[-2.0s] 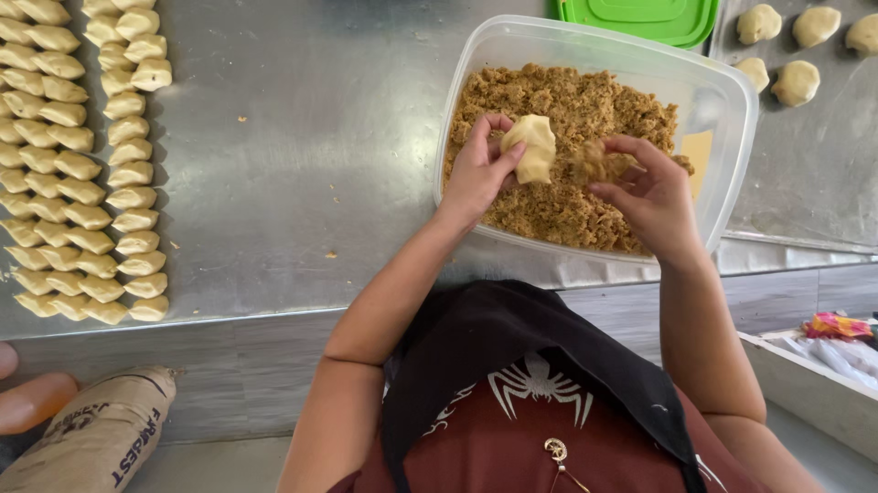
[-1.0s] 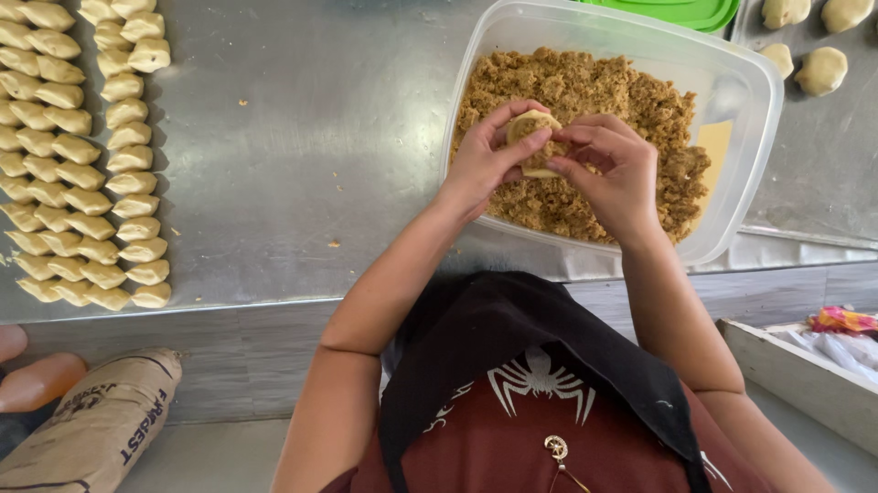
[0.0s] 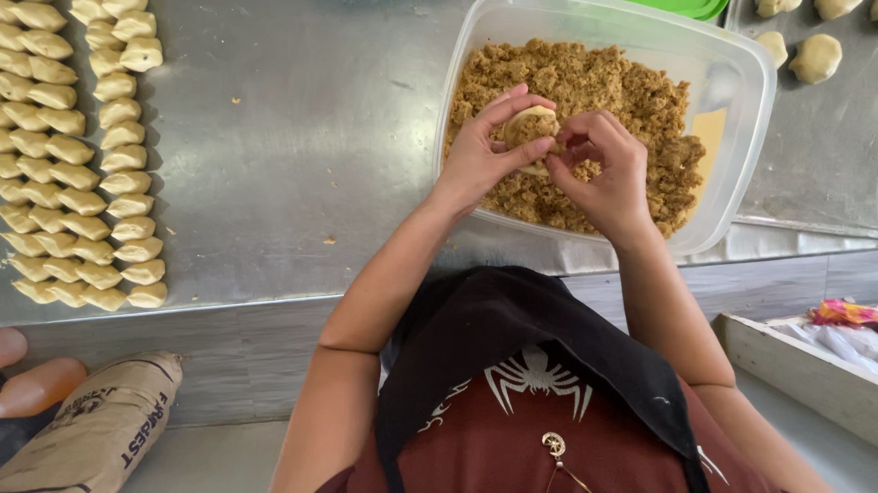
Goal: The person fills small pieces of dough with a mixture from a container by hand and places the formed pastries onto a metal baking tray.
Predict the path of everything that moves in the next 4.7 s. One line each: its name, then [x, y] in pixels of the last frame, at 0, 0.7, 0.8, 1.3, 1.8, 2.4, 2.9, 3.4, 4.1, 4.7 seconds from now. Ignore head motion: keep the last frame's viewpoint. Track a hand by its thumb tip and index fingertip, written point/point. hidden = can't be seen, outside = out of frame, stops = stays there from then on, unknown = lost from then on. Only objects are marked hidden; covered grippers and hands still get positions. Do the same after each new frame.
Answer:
pale dough piece: [531, 138] [549, 146] [551, 149] [557, 154] [552, 134] [538, 202] [480, 207] [357, 198] [339, 171] [345, 167]
left hand: [548, 146]/[548, 109] [559, 164]/[569, 115] [558, 163]/[571, 117] [546, 165]/[560, 156] [557, 171]/[561, 98] [542, 233]/[540, 164] [461, 222]/[466, 198] [343, 201]/[338, 187] [347, 172]/[333, 170] [341, 181]/[335, 154]
right hand: [551, 157]/[562, 136] [560, 135]/[543, 126] [563, 140]/[549, 130] [561, 154]/[570, 136] [597, 129]/[568, 108] [556, 202]/[557, 177] [478, 228]/[481, 200] [371, 204]/[342, 186] [341, 191]/[322, 162] [349, 185]/[343, 139]

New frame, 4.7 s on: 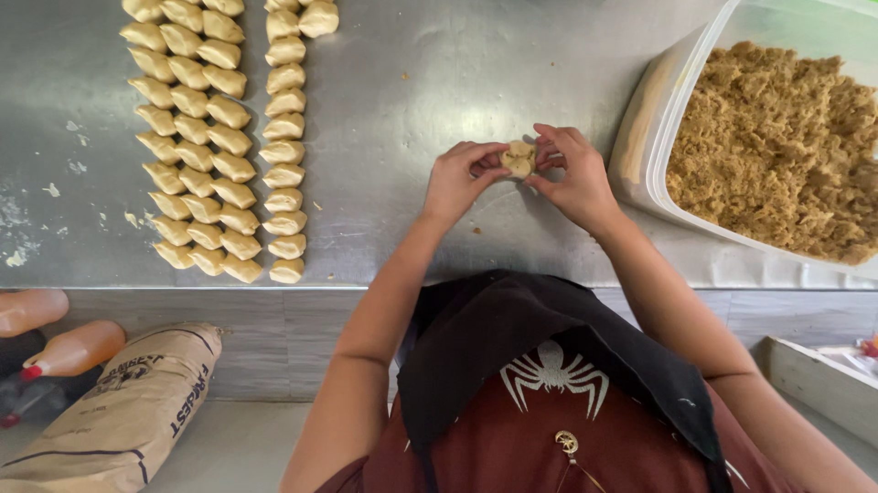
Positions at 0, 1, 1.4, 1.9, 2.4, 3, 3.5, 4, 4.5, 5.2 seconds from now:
pale dough piece: [517, 159] [507, 153] [509, 162] [807, 200] outside outside stops
pale dough piece: [318, 18] [318, 18] [318, 18] [318, 18] hidden hidden hidden [337, 29] [455, 93] [794, 243]
left hand: [508, 172]/[507, 145] [502, 192]/[505, 154] [482, 165]/[484, 143] [573, 156]/[574, 135] [745, 181]/[760, 165] [719, 170]/[731, 151] [394, 146]/[382, 123] [343, 36]/[314, 26] [438, 105]/[435, 98] [749, 244]/[736, 209]
right hand: [526, 178]/[532, 131] [512, 204]/[514, 158] [507, 195]/[500, 154] [690, 208]/[728, 159] outside outside [638, 205]/[627, 203] [618, 216]/[613, 206] [613, 216]/[616, 181] [782, 254]/[774, 214]

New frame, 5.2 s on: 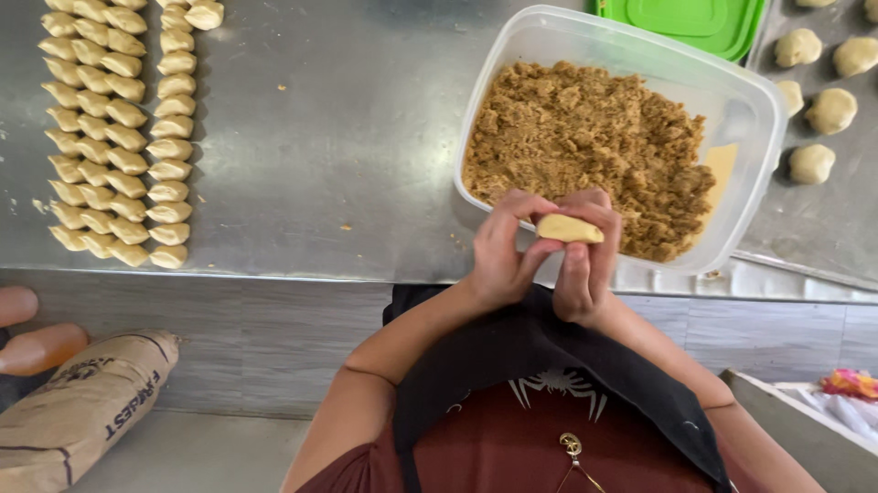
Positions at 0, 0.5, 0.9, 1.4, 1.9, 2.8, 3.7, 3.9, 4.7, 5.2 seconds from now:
pale dough piece: [568, 229] [605, 221] [526, 146] [538, 146] [541, 148] [540, 150] [581, 136] [560, 156] [575, 136] [577, 135]
left hand: [563, 238]/[548, 205] [577, 229]/[564, 213] [522, 157]/[508, 145] [534, 162]/[524, 149] [539, 160]/[524, 149] [532, 166]/[531, 133] [556, 145]/[578, 119] [550, 138]/[569, 122] [576, 146]/[577, 124] [557, 129]/[569, 109]
right hand: [572, 243]/[570, 207] [625, 214]/[621, 201] [576, 150]/[561, 103] [575, 186]/[567, 146] [600, 232]/[591, 192] [648, 270]/[622, 248] [591, 171]/[587, 133] [547, 179]/[570, 117] [585, 171]/[595, 138] [614, 152]/[632, 131]

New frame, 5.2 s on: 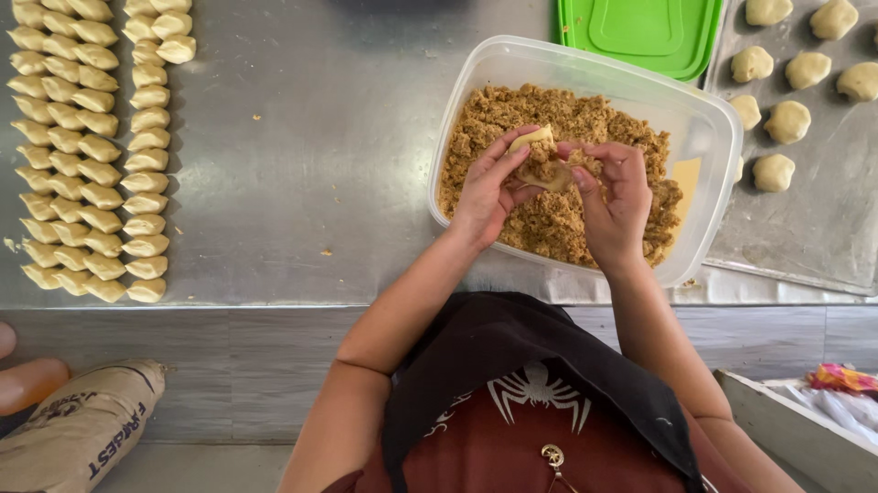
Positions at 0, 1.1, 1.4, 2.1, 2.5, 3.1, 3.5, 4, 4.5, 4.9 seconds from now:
pale dough piece: [539, 155] [555, 178] [559, 183] [553, 192] [553, 211] [554, 201] [558, 200] [543, 197] [526, 214] [422, 223]
left hand: [522, 148]/[534, 129] [545, 178]/[555, 144] [547, 187]/[559, 154] [542, 195]/[561, 186] [551, 245]/[568, 187] [549, 212]/[561, 178] [546, 207]/[568, 186] [534, 198]/[548, 166] [519, 241]/[513, 199] [448, 252]/[420, 255]
right hand: [576, 169]/[590, 149] [580, 178]/[588, 162] [585, 185]/[590, 142] [569, 191]/[563, 175] [573, 208]/[572, 186] [569, 232]/[569, 180] [576, 214]/[576, 186] [551, 222]/[558, 185] [549, 213]/[552, 200] [436, 237]/[416, 232]

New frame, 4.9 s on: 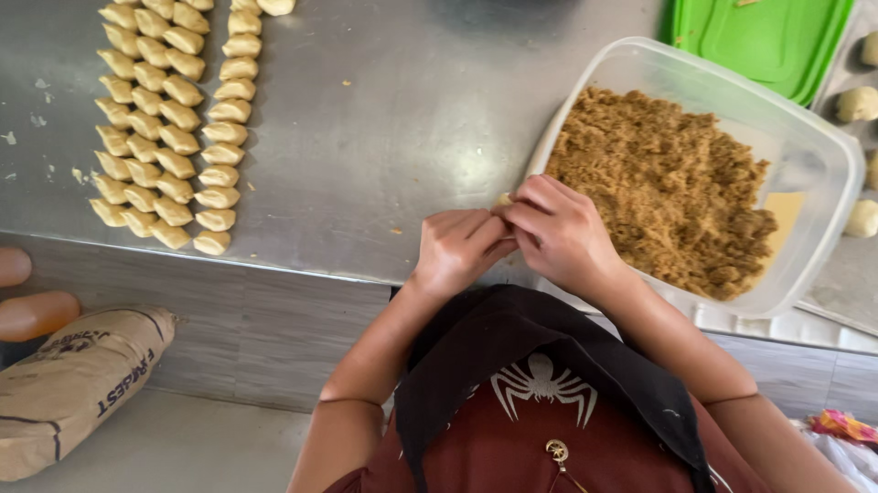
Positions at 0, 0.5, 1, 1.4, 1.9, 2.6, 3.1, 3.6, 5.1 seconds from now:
pale dough piece: [503, 205] [417, 200] [418, 211] [404, 199] [410, 191] [416, 191] [566, 201] outside hidden
left hand: [520, 239]/[494, 237] [440, 208]/[430, 199] [424, 221]/[424, 207] [414, 222]/[415, 198] [419, 208]/[414, 194] [428, 226]/[424, 194] [511, 186]/[494, 130] [710, 234]/[711, 173] [291, 26]/outside
right hand: [517, 222]/[500, 213] [432, 224]/[422, 191] [435, 213]/[430, 203] [427, 230]/[421, 198] [430, 208]/[430, 195] [443, 226]/[444, 214] [595, 249]/[623, 206] outside [506, 236]/[506, 226]

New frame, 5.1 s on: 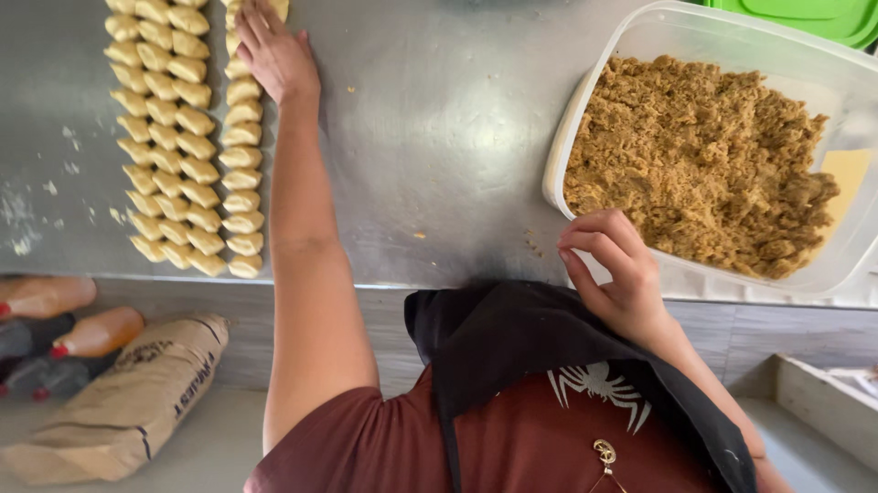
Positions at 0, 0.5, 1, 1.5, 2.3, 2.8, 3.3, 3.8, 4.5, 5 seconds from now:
pale dough piece: [274, 11] [455, 126] [662, 251] [665, 169] [671, 173] [657, 164] [656, 171] [664, 139] [648, 107] [642, 101]
left hand: [296, 29]/outside [448, 131]/[441, 115] [623, 237]/[607, 228] [639, 154]/[629, 149] [654, 178]/[633, 173] [643, 164]/[624, 160] [641, 150]/[615, 145] [634, 123]/[621, 122] [624, 109]/[621, 74] [624, 112]/[620, 69]
right hand: [564, 250]/[566, 242] [549, 237]/[562, 203] [641, 249]/[649, 235] [681, 249]/[664, 177] [670, 244]/[646, 193] [703, 219]/[649, 201] [677, 241]/[652, 227] [715, 173]/[707, 161] [632, 205]/[638, 156] [680, 163]/[681, 154]

